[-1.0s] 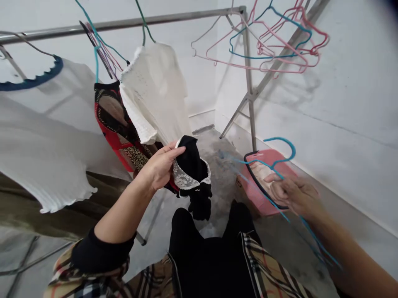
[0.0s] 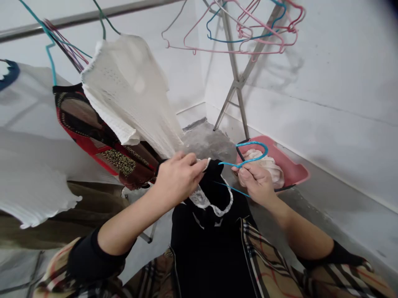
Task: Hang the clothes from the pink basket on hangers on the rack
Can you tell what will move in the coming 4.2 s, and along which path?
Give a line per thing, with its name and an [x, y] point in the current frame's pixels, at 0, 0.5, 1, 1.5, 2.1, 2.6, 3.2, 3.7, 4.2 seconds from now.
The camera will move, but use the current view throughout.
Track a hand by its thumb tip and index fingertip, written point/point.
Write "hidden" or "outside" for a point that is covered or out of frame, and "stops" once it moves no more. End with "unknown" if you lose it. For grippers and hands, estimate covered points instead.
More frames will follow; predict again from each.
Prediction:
black top with white lace collar: [210, 192] [205, 179] [203, 181] [202, 184] [195, 186] [195, 186] [201, 190] [198, 190] [195, 189]
light blue hanger: [240, 160] [232, 154] [211, 157] [190, 156] [180, 154] [179, 154] [188, 164] [182, 164] [177, 160]
left hand: [205, 172]/[211, 166] [194, 165]/[201, 154] [179, 170]/[183, 161] [166, 175]/[167, 164] [154, 168]/[149, 159] [152, 169]/[148, 161] [165, 188]/[166, 179] [157, 183]/[159, 177] [151, 179]/[154, 171]

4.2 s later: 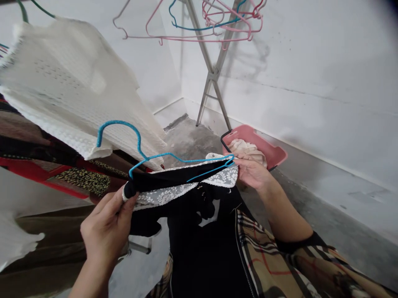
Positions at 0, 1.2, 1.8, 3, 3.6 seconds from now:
black top with white lace collar: [187, 190] [213, 177] [218, 183] [177, 108] [156, 109]
light blue hanger: [160, 166] [177, 152] [180, 174] outside [105, 7]
pale pinkish-white hanger: [136, 18] [136, 18] [136, 18] [136, 18] outside
left hand: [133, 194]/[134, 184] [156, 164]/[157, 161] [146, 163]/[152, 156] [181, 195]/[179, 181] [176, 194]/[176, 183]
right hand: [232, 161]/[226, 156] [242, 159]/[237, 161] [248, 175]/[238, 173] outside/[167, 11] [190, 26]/[197, 7]

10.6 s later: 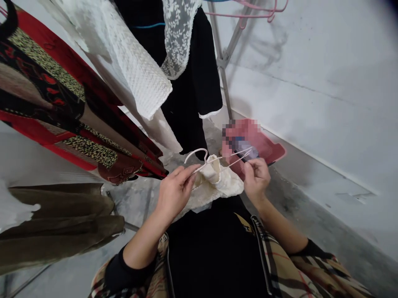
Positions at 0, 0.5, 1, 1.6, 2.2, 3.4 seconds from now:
cream lace top: [213, 184] [205, 183] [209, 179] [210, 176] [205, 179] [285, 169]
pale pinkish-white hanger: [215, 161] [205, 161] [196, 166] [194, 176] [188, 170] [269, 125]
left hand: [195, 174]/[200, 166] [193, 173]/[198, 164] [179, 175]/[184, 171] [170, 184]/[176, 182] [163, 179]/[168, 175] [186, 163]/[182, 148]
right hand: [244, 165]/[243, 163] [223, 163]/[221, 161] [241, 155]/[241, 150] [245, 149]/[242, 143] [240, 153]/[237, 146] [357, 128]/[348, 142]

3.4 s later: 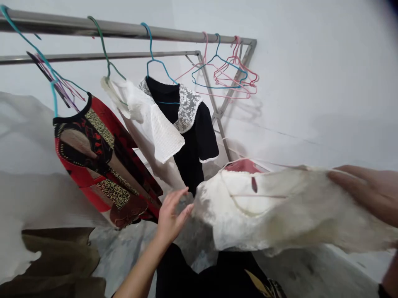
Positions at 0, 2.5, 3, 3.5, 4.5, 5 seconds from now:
cream lace top: [280, 211] [207, 105] stops
pale pinkish-white hanger: [261, 170] hidden hidden hidden [187, 62] [187, 62]
light lavender-gray garment: hidden [242, 182] [242, 183] [237, 208] [183, 172] [172, 181]
left hand: [191, 204]/[188, 189] [211, 201]/[208, 203] [225, 186]/[231, 196] unknown
right hand: [324, 176]/[325, 186] [237, 183]/[238, 184] [230, 201]/[226, 207] [217, 256]/[207, 254] [177, 100]/[175, 112] [162, 124]/[156, 125]

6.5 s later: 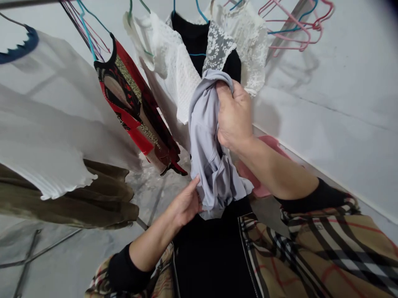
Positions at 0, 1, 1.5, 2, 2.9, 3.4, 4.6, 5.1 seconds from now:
light lavender-gray garment: [213, 153] [236, 187] [229, 177] [225, 177] [225, 175] [231, 180] [215, 182] [223, 178]
pink plastic hanger: [285, 29] [285, 29] [267, 5] [277, 59] [300, 184] [281, 170] [243, 162] [229, 159]
left hand: [201, 174]/[209, 178] [229, 165]/[225, 170] [228, 163]/[224, 171] [223, 157]/[219, 166] [222, 155]/[217, 160] [236, 173]/[232, 179] [209, 166]/[211, 166] [193, 172]/[192, 175]
right hand: [217, 78]/[208, 72] [291, 146]/[281, 147] [281, 40]/[287, 29] unknown

